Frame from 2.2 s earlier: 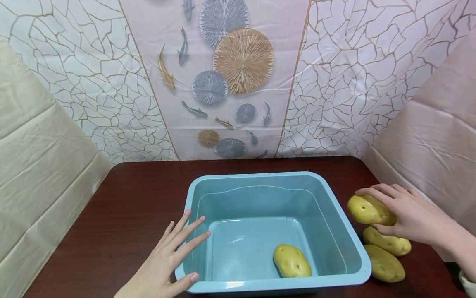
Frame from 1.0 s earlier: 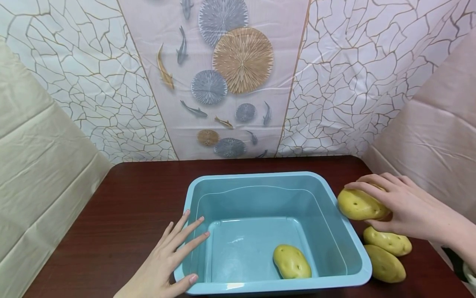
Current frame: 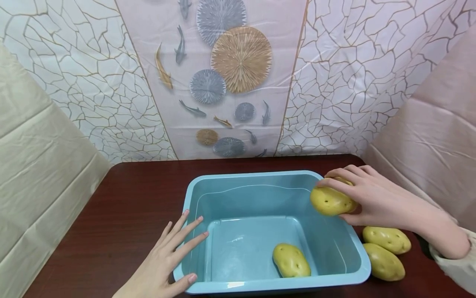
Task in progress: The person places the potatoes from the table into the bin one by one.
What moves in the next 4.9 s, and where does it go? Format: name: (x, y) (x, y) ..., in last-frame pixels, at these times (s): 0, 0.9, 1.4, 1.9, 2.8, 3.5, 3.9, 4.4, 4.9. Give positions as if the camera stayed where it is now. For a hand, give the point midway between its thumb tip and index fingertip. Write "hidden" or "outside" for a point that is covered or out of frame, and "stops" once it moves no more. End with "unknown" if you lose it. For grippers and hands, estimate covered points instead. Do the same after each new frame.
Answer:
yellow potato: (333, 198) (313, 199) (305, 201) (299, 204) (292, 207) (250, 252) stops
right hand: (331, 201) (313, 201) (305, 204) (299, 208) (296, 207) (303, 203) (316, 194) (343, 184) (335, 198)

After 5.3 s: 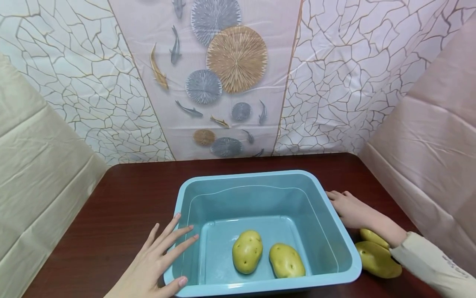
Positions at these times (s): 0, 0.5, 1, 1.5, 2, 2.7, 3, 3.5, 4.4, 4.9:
right hand: (323, 209) (320, 208) (318, 200) (324, 194) (323, 195) (325, 196) stops

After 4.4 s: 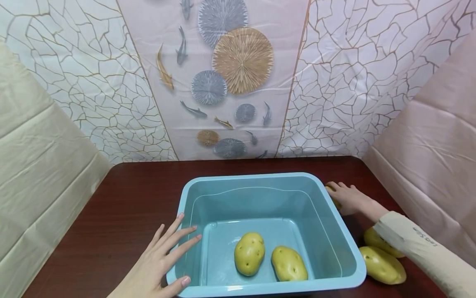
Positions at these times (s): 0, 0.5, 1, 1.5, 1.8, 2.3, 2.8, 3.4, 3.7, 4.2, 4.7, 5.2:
yellow potato: (335, 195) (336, 196) (336, 196) (337, 196) (338, 195) (342, 195) (346, 197) (349, 201) (350, 202) (356, 201) (359, 201) (361, 202)
right hand: (331, 200) (331, 201) (331, 201) (335, 198) (337, 197) (341, 197) (344, 199) (346, 201) (346, 202) (350, 202) (354, 203) (356, 204)

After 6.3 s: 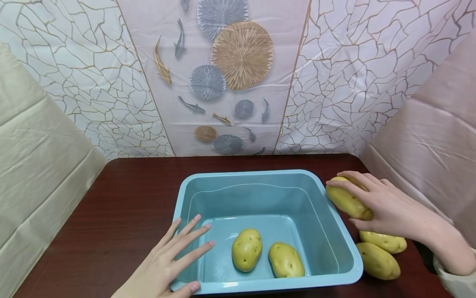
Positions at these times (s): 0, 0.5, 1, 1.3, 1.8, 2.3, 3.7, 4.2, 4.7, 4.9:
yellow potato: (349, 199) (344, 200) (337, 199) (332, 199) (324, 197) (318, 194) (298, 189) (293, 190) (290, 195) (289, 196)
right hand: (341, 202) (336, 203) (329, 202) (325, 202) (319, 200) (313, 199) (294, 196) (291, 196) (288, 201) (287, 202)

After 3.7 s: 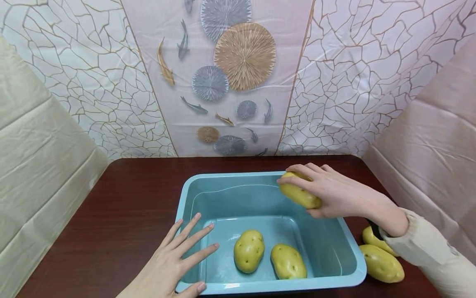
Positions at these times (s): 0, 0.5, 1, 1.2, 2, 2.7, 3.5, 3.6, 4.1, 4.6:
yellow potato: (300, 190) (296, 191) (293, 196) (292, 197) (290, 200) (263, 227) stops
right hand: (297, 197) (293, 197) (291, 201) (290, 203) (287, 206) (286, 209) (293, 211) (294, 210) (297, 210) (298, 209)

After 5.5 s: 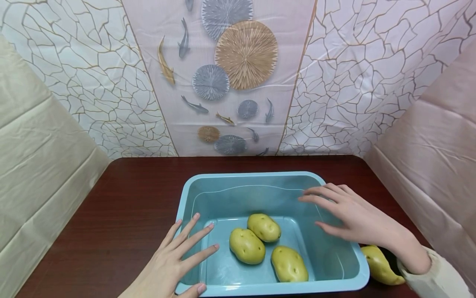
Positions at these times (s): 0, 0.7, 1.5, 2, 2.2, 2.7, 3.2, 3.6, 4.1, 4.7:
right hand: (309, 211) (318, 211) (327, 213) (338, 216) (344, 217) (358, 220) (374, 220) (381, 225) (393, 231) (379, 245)

